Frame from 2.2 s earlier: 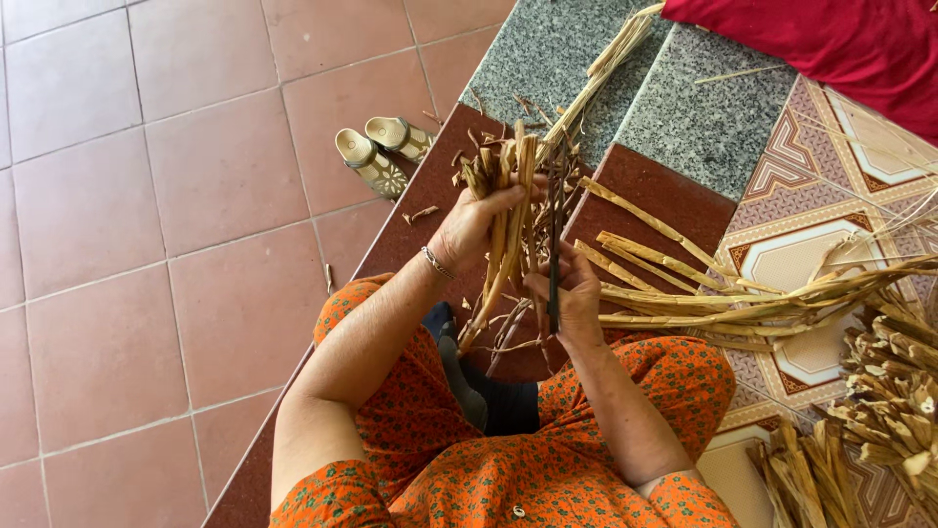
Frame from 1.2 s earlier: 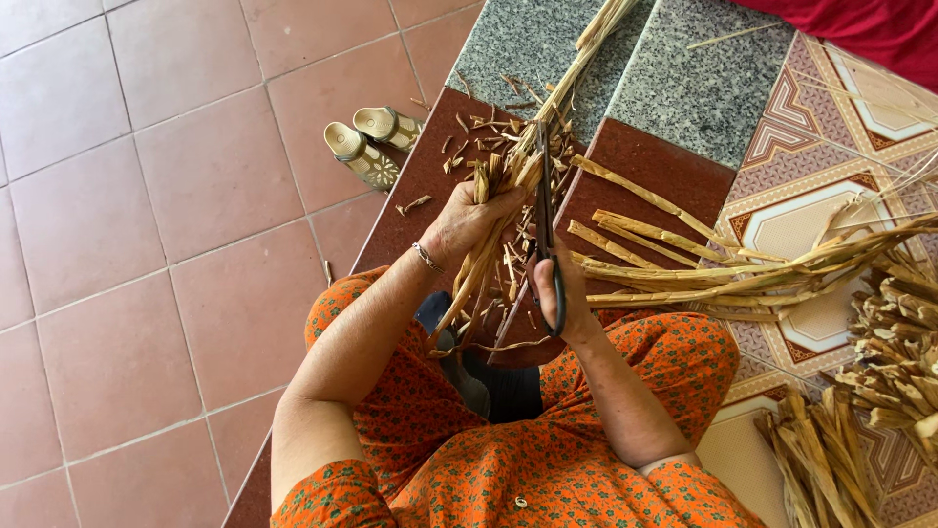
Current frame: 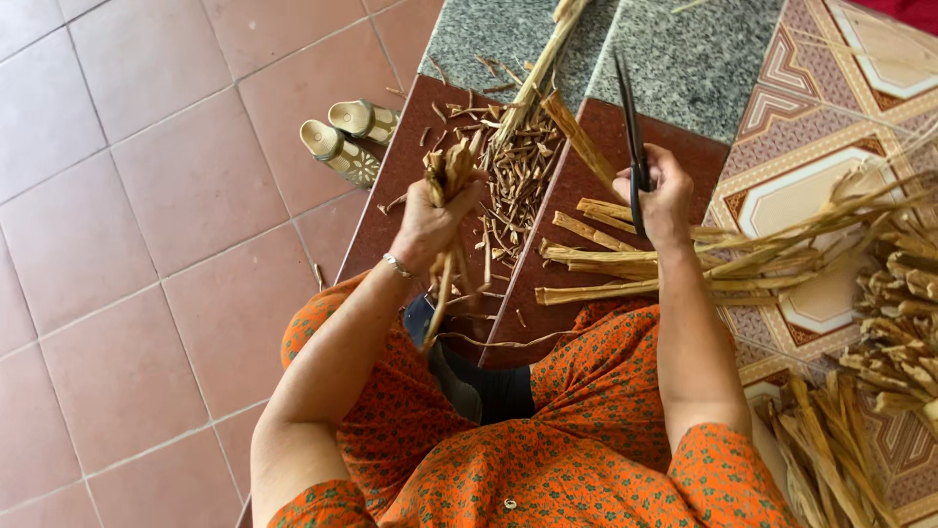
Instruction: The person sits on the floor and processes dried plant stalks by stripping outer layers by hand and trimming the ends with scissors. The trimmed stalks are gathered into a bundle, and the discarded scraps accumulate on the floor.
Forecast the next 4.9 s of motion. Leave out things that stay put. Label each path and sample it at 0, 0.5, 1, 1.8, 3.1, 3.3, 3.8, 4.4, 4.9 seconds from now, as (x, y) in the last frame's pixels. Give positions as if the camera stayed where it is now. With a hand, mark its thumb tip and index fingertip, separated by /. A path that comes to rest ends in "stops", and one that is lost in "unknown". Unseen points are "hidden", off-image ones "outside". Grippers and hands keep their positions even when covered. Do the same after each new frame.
large black scissors: (633, 147) (542, 200) (540, 215) (561, 200) (604, 197) (619, 170) (545, 241) (519, 223) (514, 215)
bundle of dried stalks: (448, 205) (464, 179) (475, 182) (480, 190) (149, 184) (262, 180) (416, 171) (424, 175) (441, 184)
single dried stalk: (594, 155) (491, 187) hidden hidden hidden hidden hidden hidden hidden
single dried stalk: hidden hidden hidden hidden (567, 206) (576, 148) (462, 175) hidden hidden
left hand: (479, 186)/(483, 179) (480, 149)/(482, 136) (497, 161)/(495, 149) (491, 155)/(494, 145) (56, 204)/(49, 209) (258, 136)/(212, 113) (405, 115)/(417, 102) (450, 149)/(447, 138) (474, 165)/(473, 163)
right hand: (620, 179)/(634, 152) (527, 227)/(538, 190) (530, 242)/(531, 202) (552, 222)/(549, 213) (614, 206)/(618, 194) (609, 200)/(627, 173) (526, 264)/(536, 227) (531, 250)/(506, 214) (515, 239)/(504, 209)

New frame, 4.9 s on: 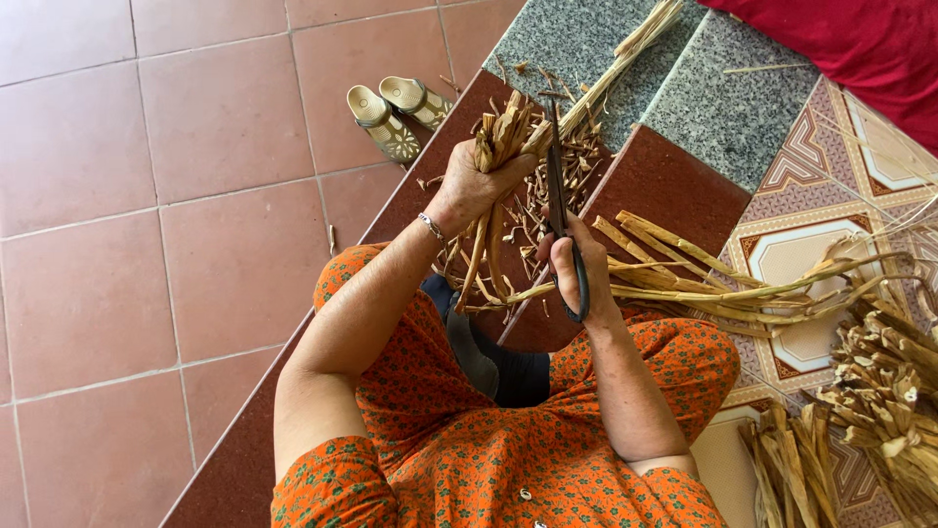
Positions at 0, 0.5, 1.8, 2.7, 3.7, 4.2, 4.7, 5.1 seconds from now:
large black scissors: (560, 217) (611, 208) (663, 199) (591, 243) (597, 243) (652, 216) (622, 244) (654, 199)
bundle of dried stalks: (495, 173) (445, 149) (533, 206) (539, 202) (531, 209) (530, 206) (512, 227) (542, 225)
single dried stalk: hidden hidden hidden hidden hidden hidden (686, 256) (610, 203)
left hand: (532, 161)/(530, 159) (459, 122)/(435, 82) (566, 193)/(570, 173) (571, 185)/(573, 174) (560, 191)/(560, 184) (556, 205)/(555, 198) (544, 222)/(535, 210) (575, 209)/(578, 199)
right hand: (560, 239)/(547, 210) (593, 233)/(596, 228) (612, 209)/(641, 192) (578, 261)/(584, 236) (592, 264)/(586, 249) (626, 242)/(647, 227) (630, 258)/(636, 244) (612, 219)/(647, 193)

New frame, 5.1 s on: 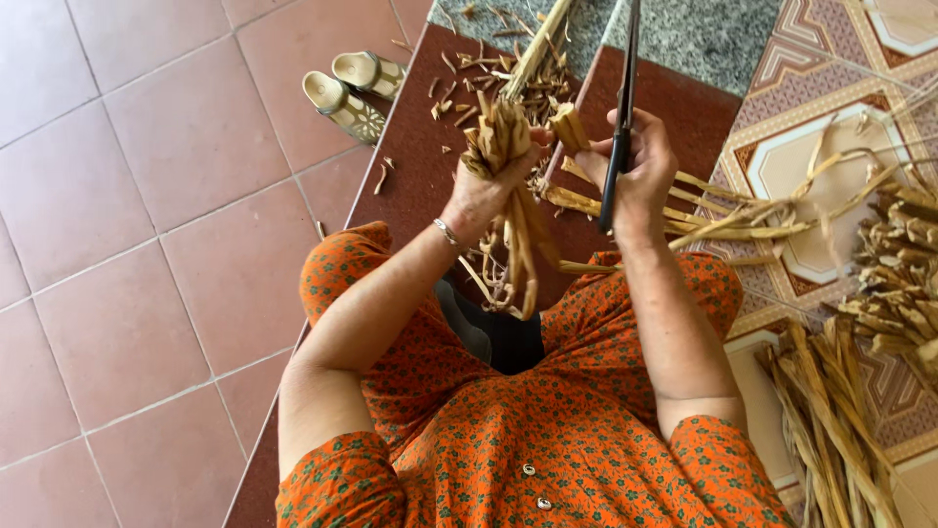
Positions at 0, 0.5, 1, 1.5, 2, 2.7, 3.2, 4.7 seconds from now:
large black scissors: (621, 125) (568, 174) (564, 199) (600, 160) (581, 185) (577, 141) (567, 204) (601, 173)
bundle of dried stalks: (506, 179) (494, 164) (502, 172) (504, 179) (487, 217) (509, 197) (491, 179) (487, 191)
single dried stalk: (575, 139) (518, 132) hidden hidden hidden hidden hidden hidden
single dried stalk: hidden hidden hidden hidden (656, 220) (540, 173) hidden hidden
left hand: (536, 154)/(538, 142) (506, 128)/(506, 121) (518, 138)/(518, 126) (521, 157)/(519, 146) (511, 198)/(507, 201) (519, 164)/(517, 149) (507, 148)/(504, 132) (511, 183)/(506, 163)
right hand: (581, 156)/(613, 120) (559, 201)/(563, 164) (555, 218)/(559, 200) (585, 193)/(593, 190) (590, 199)/(592, 183) (545, 187)/(562, 157) (563, 237)/(559, 201) (586, 196)/(597, 178)

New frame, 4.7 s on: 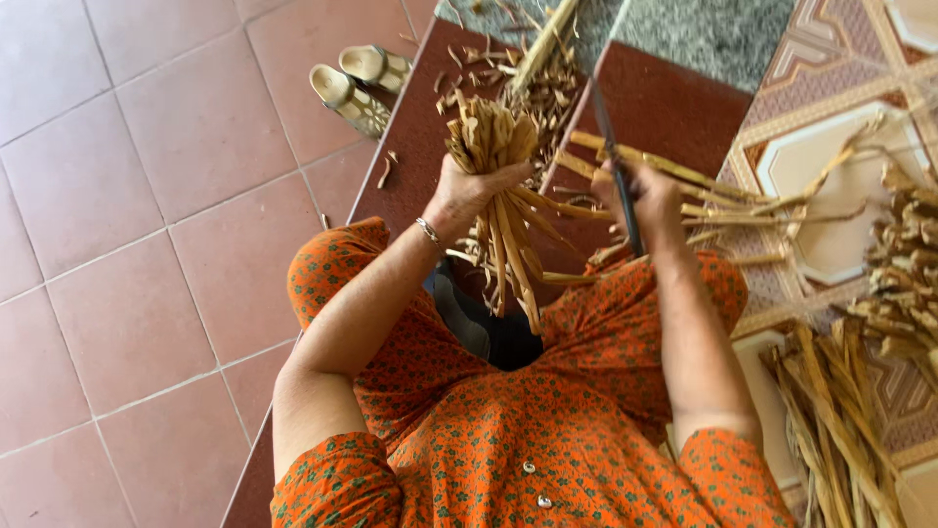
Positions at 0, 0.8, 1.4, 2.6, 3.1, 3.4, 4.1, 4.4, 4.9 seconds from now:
large black scissors: (616, 164) (606, 134) (569, 179) (642, 145) (646, 138) (605, 161) (577, 221) (572, 222) (567, 221)
bundle of dried stalks: (498, 179) (496, 197) (510, 177) (505, 204) (508, 202) (526, 192) (516, 196) (509, 202) (502, 202)
single dried stalk: hidden (587, 156) (539, 157) hidden hidden hidden hidden hidden hidden
single dried stalk: hidden hidden hidden (623, 163) (618, 155) (566, 168) hidden hidden hidden
left hand: (524, 171)/(519, 151) (522, 181)/(519, 166) (530, 154)/(528, 141) (534, 199)/(526, 179) (538, 185)/(536, 173) (552, 177)/(548, 158) (535, 176)/(532, 156) (531, 181)/(528, 161) (521, 181)/(521, 162)
right hand: (599, 187)/(611, 170) (607, 170)/(619, 145) (551, 215)/(562, 182) (643, 165)/(655, 146) (630, 172)/(649, 144) (574, 186)/(591, 157) (569, 246)/(570, 209) (562, 249)/(563, 228) (569, 250)/(561, 225)

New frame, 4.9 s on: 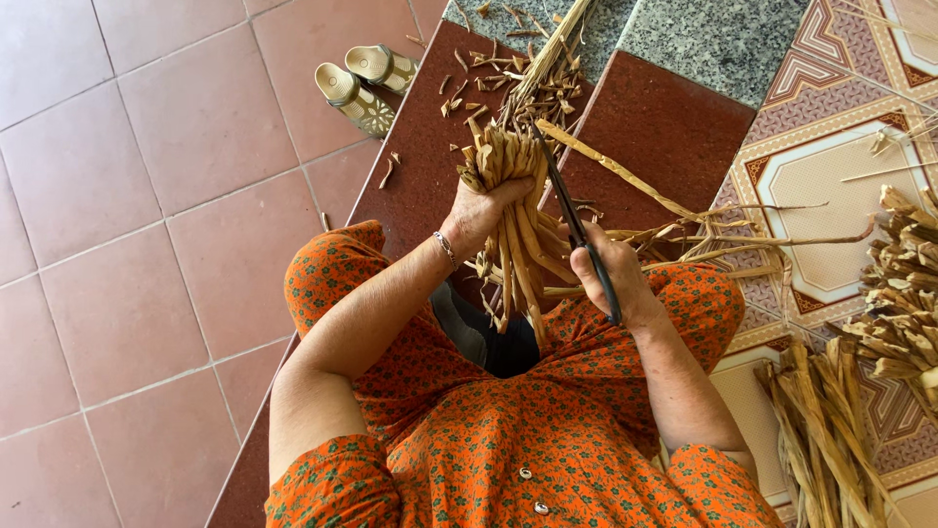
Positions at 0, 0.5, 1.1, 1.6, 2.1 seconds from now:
large black scissors: (575, 223) (617, 139) (629, 133) (583, 185) (582, 212)
bundle of dried stalks: (510, 202) (502, 215) (502, 192) (515, 175) (519, 180)
single dried stalk: (619, 172) (592, 150) (594, 143) (545, 163) hidden
left hand: (529, 182)/(530, 163) (530, 203)/(520, 176) (526, 167)/(514, 155) (537, 155)/(531, 132) (543, 163)/(543, 140)
right hand: (577, 251)/(568, 227) (605, 170)/(626, 153) (610, 176)/(615, 151) (564, 219)/(567, 190) (567, 235)/(582, 189)

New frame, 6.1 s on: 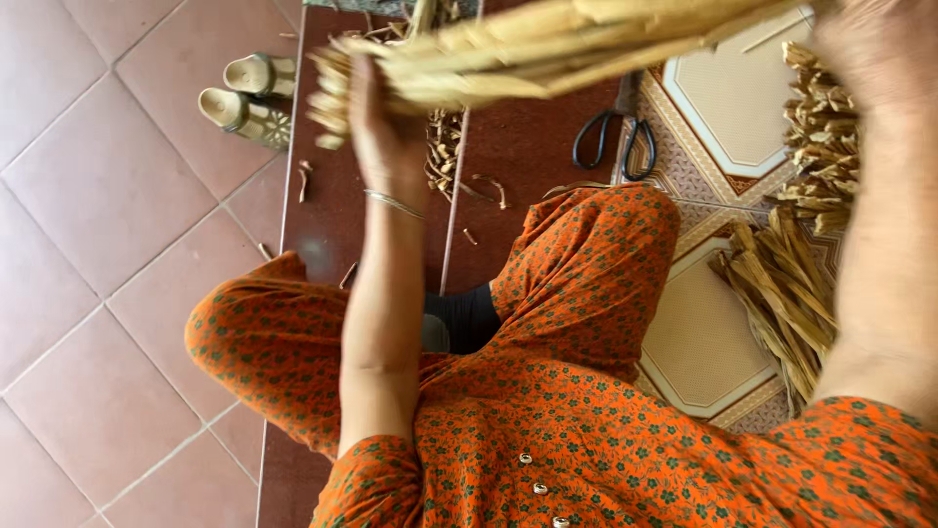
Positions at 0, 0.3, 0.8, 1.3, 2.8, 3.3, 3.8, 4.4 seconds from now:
bundle of dried stalks: (557, 47) (635, 128) (633, 131) (604, 154) stops
wide dried stalk: hidden (594, 111) (579, 112) (558, 76) (497, 132) (503, 127) (481, 153) (448, 153)
left hand: (359, 74)/(369, 55) (488, 132)/(494, 138) (508, 145)/(497, 153) (463, 128)/(457, 82) (413, 156)/(423, 125) (430, 143)/(443, 167) (442, 154)/(441, 133) (449, 150)/(446, 117)

